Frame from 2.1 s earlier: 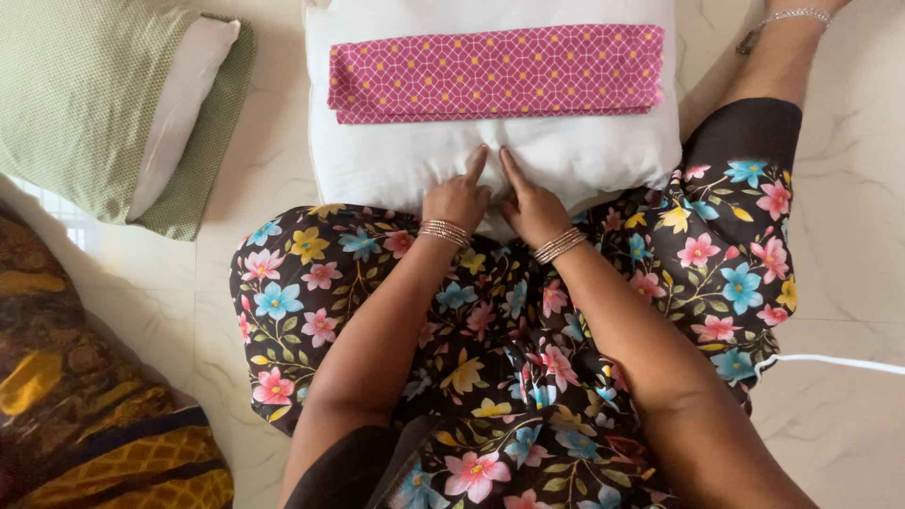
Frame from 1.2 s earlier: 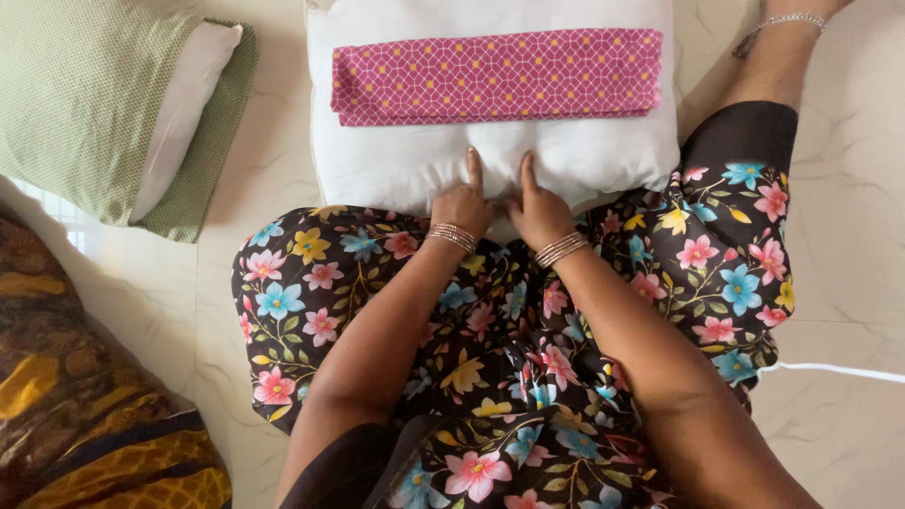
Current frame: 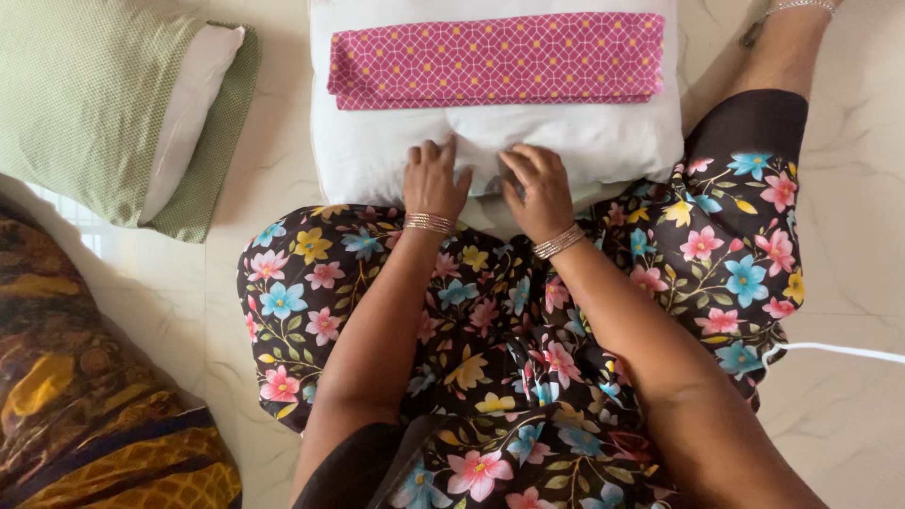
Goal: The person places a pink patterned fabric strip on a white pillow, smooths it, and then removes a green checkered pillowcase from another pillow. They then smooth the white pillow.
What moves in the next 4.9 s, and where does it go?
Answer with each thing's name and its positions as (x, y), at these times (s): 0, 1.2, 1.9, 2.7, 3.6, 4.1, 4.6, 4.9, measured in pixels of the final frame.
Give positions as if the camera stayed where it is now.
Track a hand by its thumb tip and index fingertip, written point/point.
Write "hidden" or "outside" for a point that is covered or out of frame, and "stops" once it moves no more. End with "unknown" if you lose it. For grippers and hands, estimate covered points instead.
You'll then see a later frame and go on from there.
white pillow: (495, 79) (486, 94) (482, 75) (470, 75) (435, 101) (439, 93) stops
folded pink patterned fabric: (495, 61) (481, 75) (477, 66) (466, 65) (419, 78) (423, 70) stops
left hand: (471, 173)/(446, 131) (397, 155)/(341, 160) (397, 131)/(342, 129) (384, 129)/(325, 137) (449, 146)/(407, 116) (444, 150)/(406, 119) (457, 145)/(412, 113) (452, 148)/(413, 116)
right hand: (506, 181)/(507, 150) (543, 149)/(586, 120) (554, 134)/(602, 107) (560, 140)/(607, 119) (522, 117)/(548, 77) (602, 99)/(627, 88) (548, 98)/(574, 68) (611, 92)/(635, 77)

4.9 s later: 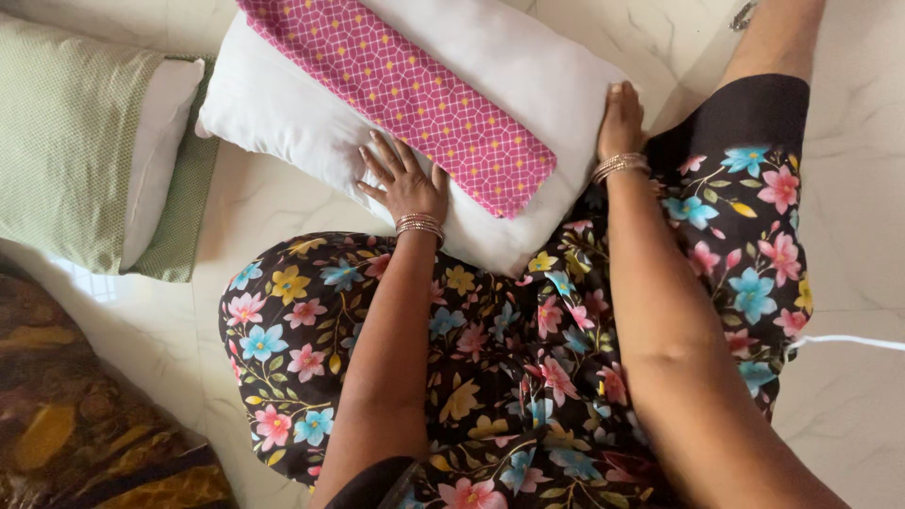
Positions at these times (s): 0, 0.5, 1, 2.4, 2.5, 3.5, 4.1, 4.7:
white pillow: (417, 110) (419, 111) (420, 118) (759, 183) (823, 202) outside stops
folded pink patterned fabric: (396, 88) (396, 88) (396, 88) (849, 211) outside outside stops
green checkered pillowcase: (74, 146) (74, 146) (74, 146) (74, 146) (74, 146) (74, 146) (74, 146) (45, 204)
white pillow: (157, 148) (157, 148) (157, 148) (157, 148) (157, 148) (157, 148) (157, 148) (154, 171)
left hand: (438, 164)/(393, 134) (446, 161)/(396, 132) (442, 166)/(387, 143) (489, 211)/(465, 199) (489, 212)/(464, 200) (478, 218)/(444, 200) (177, 251)/(142, 277) (112, 249)/(104, 259)
right hand: (606, 87)/(632, 67) (495, 124)/(518, 78) (568, 148)/(616, 140) (845, 234)/(833, 216) (882, 256)/(871, 236) (853, 366)/(859, 348) (551, 237)/(544, 212) (550, 243)/(545, 220)

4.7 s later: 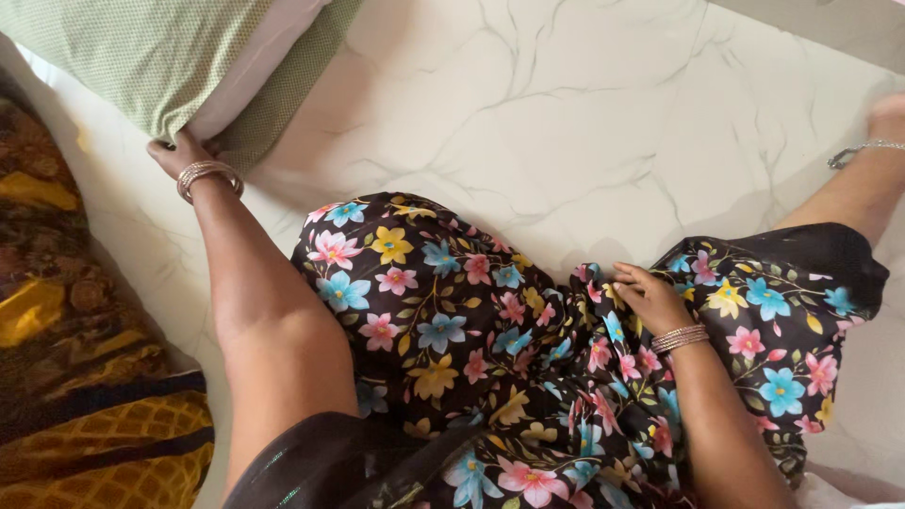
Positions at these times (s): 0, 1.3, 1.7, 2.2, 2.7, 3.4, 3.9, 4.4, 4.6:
green checkered pillowcase: (149, 49) (530, 97) (551, 112) (537, 111) (535, 124) (562, 125) (628, 152) (626, 138) (599, 117)
white pillow: (257, 64) (642, 211) (646, 216) (663, 223) (662, 227) (628, 269) (672, 313) (619, 280) (577, 248)
left hand: (179, 123)/(163, 129) (570, 236)/(549, 250) (561, 223)/(566, 222) (564, 236)/(556, 249) (547, 242)/(534, 242) (494, 226)/(508, 203) (580, 351)/(572, 341) (581, 287)/(570, 258) (533, 257)/(514, 230)
right hand: (617, 288)/(616, 265) (644, 303)/(678, 278) (591, 315)/(592, 303) (600, 280)/(628, 264) (713, 281)/(716, 286) (566, 376)/(579, 372) (602, 353)/(613, 352) (722, 270)/(740, 257) (720, 256)/(718, 248)

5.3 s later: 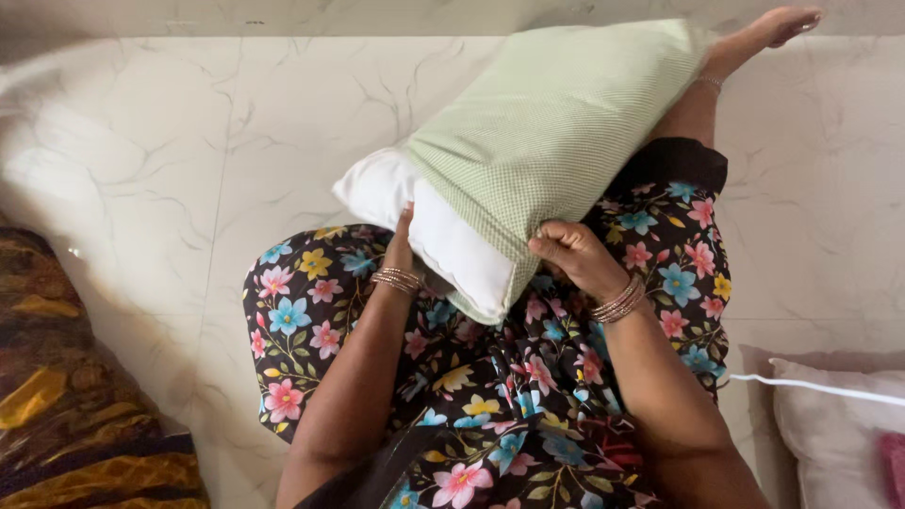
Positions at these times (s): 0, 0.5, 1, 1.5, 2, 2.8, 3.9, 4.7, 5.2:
green checkered pillowcase: (552, 134) (634, 138) (624, 141) (618, 142) (620, 142) (614, 143) (601, 143) (562, 85) (553, 119)
white pillow: (431, 219) (470, 189) (454, 184) (436, 175) (451, 189) (466, 196) (452, 232) (505, 222) (525, 248)
left hand: (413, 208)/(425, 214) (494, 266)/(500, 222) (487, 248)/(491, 232) (450, 233)/(447, 219) (485, 254)/(483, 243) (440, 225)/(438, 236) (422, 185)/(403, 207) (485, 261)/(485, 234) (508, 284)/(505, 275)
right hand: (535, 240)/(551, 257) (567, 211)/(576, 238) (485, 280)/(491, 252) (586, 205)/(592, 201) (486, 264)/(509, 247) (490, 270)/(503, 259) (513, 248)/(509, 226) (581, 215)/(582, 204) (555, 241)/(550, 197)

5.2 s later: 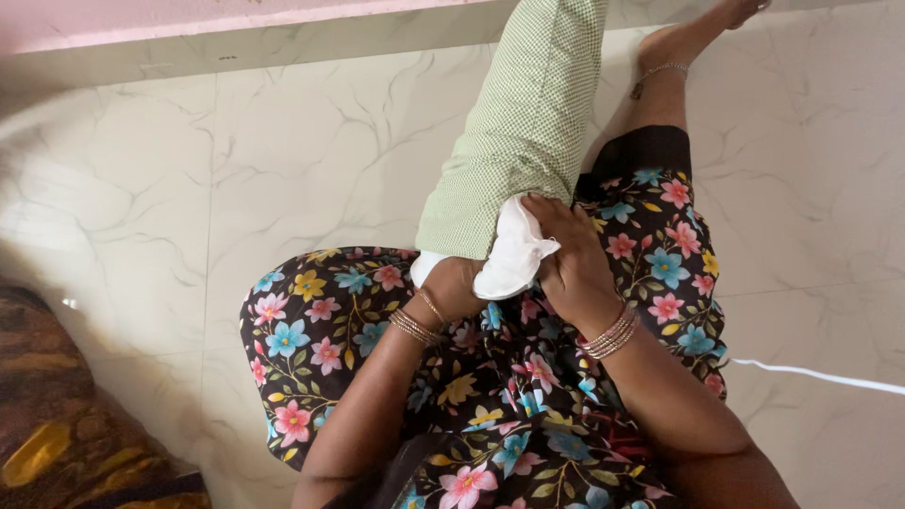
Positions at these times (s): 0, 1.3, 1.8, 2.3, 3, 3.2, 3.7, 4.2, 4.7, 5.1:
green checkered pillowcase: (523, 120) (546, 127) (583, 131) (555, 141) (579, 124) (580, 120) (608, 102) (589, 110) (617, 98) (615, 82)
white pillow: (509, 252) (459, 272) (471, 216) (417, 216) (461, 225) (457, 222) (471, 151) (515, 272) (564, 296) (575, 272)
left hand: (495, 288)/(491, 278) (492, 315)/(495, 309) (420, 261)/(417, 267) (467, 267)/(436, 238) (401, 208)/(382, 216) (393, 193)/(390, 212) (441, 121)/(428, 111) (512, 318)/(505, 285) (549, 383)/(564, 362) (552, 383)/(573, 371)
right hand: (537, 243)/(528, 200) (539, 229)/(512, 214) (593, 183)/(586, 162) (502, 231)/(475, 216) (565, 197)/(557, 181) (558, 195)/(553, 180) (559, 192)/(563, 165) (590, 188)/(596, 153) (570, 205)/(578, 126) (585, 151)/(583, 126)

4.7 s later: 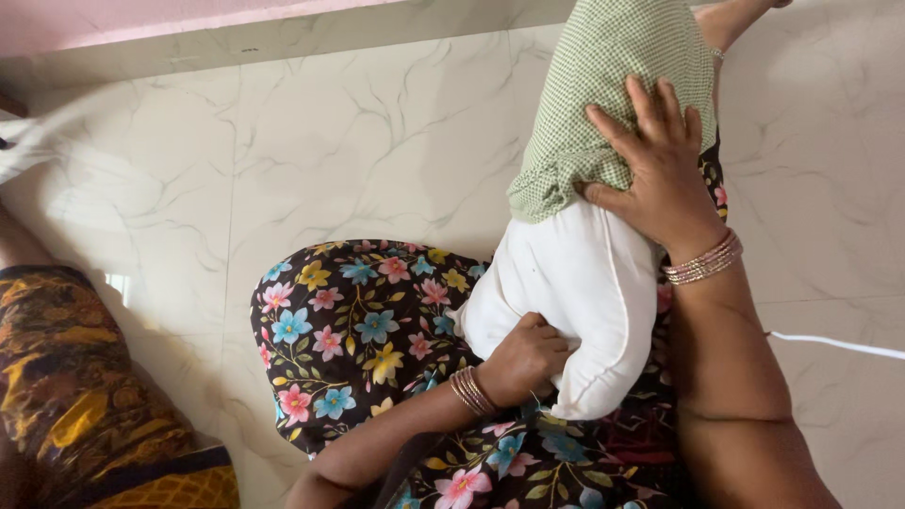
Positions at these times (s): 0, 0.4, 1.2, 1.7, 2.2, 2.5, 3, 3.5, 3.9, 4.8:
green checkered pillowcase: (615, 92) (623, 76) (560, 115) (549, 117) (560, 116) (558, 115) (542, 118) (549, 148) (553, 126) (585, 45)
white pillow: (573, 297) (584, 272) (430, 198) (414, 194) (437, 198) (436, 191) (428, 191) (422, 185) (393, 164) (516, 152)
left hand: (552, 384)/(568, 363) (555, 384)/(576, 373) (491, 276)/(457, 225) (472, 256)/(473, 244) (417, 257)/(409, 257) (403, 244)/(391, 249) (348, 218)/(329, 204) (348, 185)/(347, 201) (324, 191)/(304, 172) (466, 254)/(462, 229)
right hand: (572, 203)/(581, 121) (596, 148)/(592, 122) (527, 196)/(515, 171) (494, 239)/(474, 210) (582, 189)/(556, 152) (563, 202)/(560, 156) (595, 167)/(627, 141) (589, 179)/(609, 193) (605, 171)/(607, 163) (587, 174)/(604, 142)

